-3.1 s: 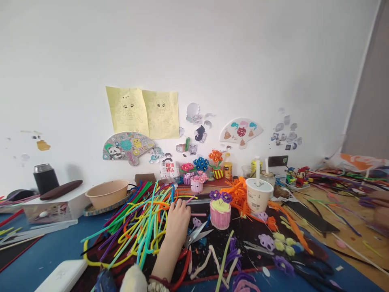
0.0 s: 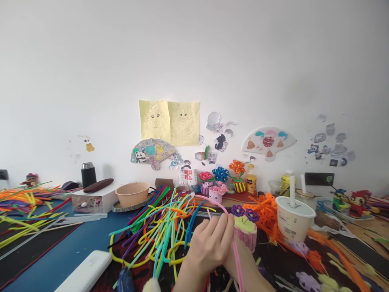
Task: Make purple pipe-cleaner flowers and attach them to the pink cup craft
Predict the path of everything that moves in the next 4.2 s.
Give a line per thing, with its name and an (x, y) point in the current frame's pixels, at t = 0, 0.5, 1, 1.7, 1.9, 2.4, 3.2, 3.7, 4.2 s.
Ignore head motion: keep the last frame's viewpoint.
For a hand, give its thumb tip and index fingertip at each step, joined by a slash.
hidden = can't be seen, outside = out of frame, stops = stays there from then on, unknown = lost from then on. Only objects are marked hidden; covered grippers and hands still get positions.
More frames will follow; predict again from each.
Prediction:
long pink pipe cleaners: (229, 217) (240, 230) (226, 228) (221, 227) (227, 223) (238, 221) (241, 231) (241, 227) (236, 228)
left hand: (228, 229)/(233, 217) (248, 245)/(251, 233) (224, 225)/(228, 217) (218, 224)/(223, 219) (229, 235)/(235, 229) (239, 244)/(246, 233) (155, 247)/(150, 243) (152, 208)/(143, 215) (170, 216)/(164, 220)

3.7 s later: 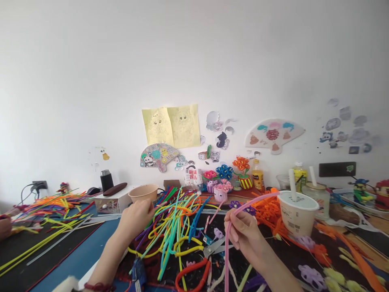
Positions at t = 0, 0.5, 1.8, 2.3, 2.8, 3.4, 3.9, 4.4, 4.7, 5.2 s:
long pink pipe cleaners: (230, 221) (226, 222) (224, 226) (223, 225) (224, 227) (230, 220) (236, 213) (229, 212) (225, 217) (226, 217)
bunch of mint-green pipe cleaners: (170, 229) (171, 229) (169, 232) (173, 220) (172, 214) (169, 230) (170, 223) stops
left hand: (156, 207)/(149, 213) (173, 214)/(169, 217) (169, 220)/(165, 221) (180, 232)/(177, 229) (182, 231)/(179, 228) (184, 218)/(181, 219) (210, 217)/(206, 216) (222, 208)/(218, 215) (222, 210)/(220, 217) (216, 207)/(212, 217)
right hand: (230, 214)/(226, 223) (227, 213)/(223, 222) (224, 218)/(218, 228) (223, 218)/(219, 228) (223, 218)/(220, 228) (233, 208)/(228, 216) (233, 202)/(229, 216) (222, 209)/(223, 223) (219, 212)/(220, 226) (220, 209)/(222, 226)

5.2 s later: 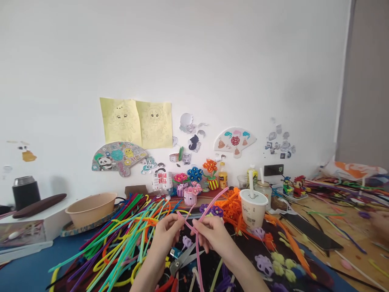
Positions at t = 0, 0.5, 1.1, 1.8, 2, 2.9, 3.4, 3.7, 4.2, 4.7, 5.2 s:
long pink pipe cleaners: (198, 225) (197, 222) (165, 215) (189, 219) (189, 218) (187, 221) (191, 218) (189, 224) (191, 226) (201, 218) (204, 221)
short pink pipe cleaner piece: (187, 223) (183, 234) (177, 251) (177, 251) (177, 251) (177, 251) (177, 251) (177, 251) (177, 251) hidden hidden
left hand: (187, 216)/(183, 229) (201, 227)/(197, 218) (158, 207)/(157, 214) (178, 213)/(175, 221) (180, 211)/(179, 218) (173, 210)/(176, 217) (180, 213)/(180, 216) (190, 218)/(190, 223) (186, 221)/(189, 227) (193, 227)/(187, 251) (199, 229)/(197, 244)
right hand: (192, 218)/(193, 237) (194, 222)/(197, 236) (191, 221)/(178, 243) (187, 224)/(181, 220) (193, 218)/(182, 220) (203, 211)/(198, 213) (196, 215)/(192, 219) (192, 220)/(191, 229) (199, 215)/(195, 219) (210, 209)/(206, 213) (208, 207)/(204, 216)

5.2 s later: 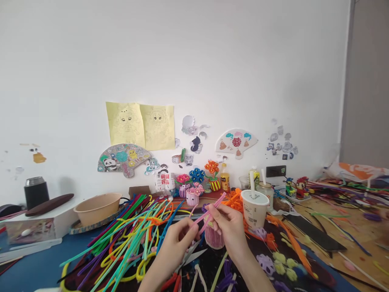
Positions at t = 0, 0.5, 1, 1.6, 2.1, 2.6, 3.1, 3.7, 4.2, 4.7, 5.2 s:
left hand: (201, 226)/(199, 241) (202, 222)/(204, 240) (201, 223)/(199, 240) (199, 226)/(200, 239) (204, 230)/(205, 231) (200, 229)/(201, 233) (199, 229)/(201, 226) stops
right hand: (209, 205)/(206, 214) (203, 211)/(199, 215) (206, 207)/(200, 214) (203, 209)/(198, 225) (204, 207)/(201, 222) (206, 206)/(203, 222) (210, 205)/(207, 218) (212, 203)/(206, 207) (212, 204)/(211, 211) (215, 202)/(217, 215) (216, 202)/(217, 215)

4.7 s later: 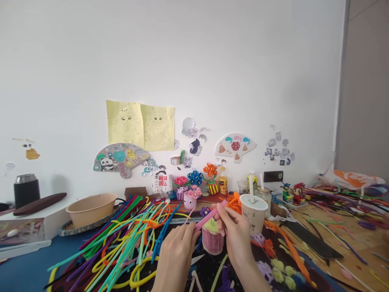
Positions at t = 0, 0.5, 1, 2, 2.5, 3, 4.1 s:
left hand: (198, 233)/(198, 229) (196, 233)/(198, 232) (196, 234)/(196, 232) (194, 235)/(195, 229) (192, 233)/(193, 233) (193, 234)/(193, 236) (196, 234)/(198, 233)
right hand: (215, 205)/(216, 219) (216, 206)/(216, 219) (219, 205)/(215, 207) (223, 204)/(221, 210) (222, 204)/(219, 206) (222, 204)/(219, 211) (228, 202)/(224, 203)

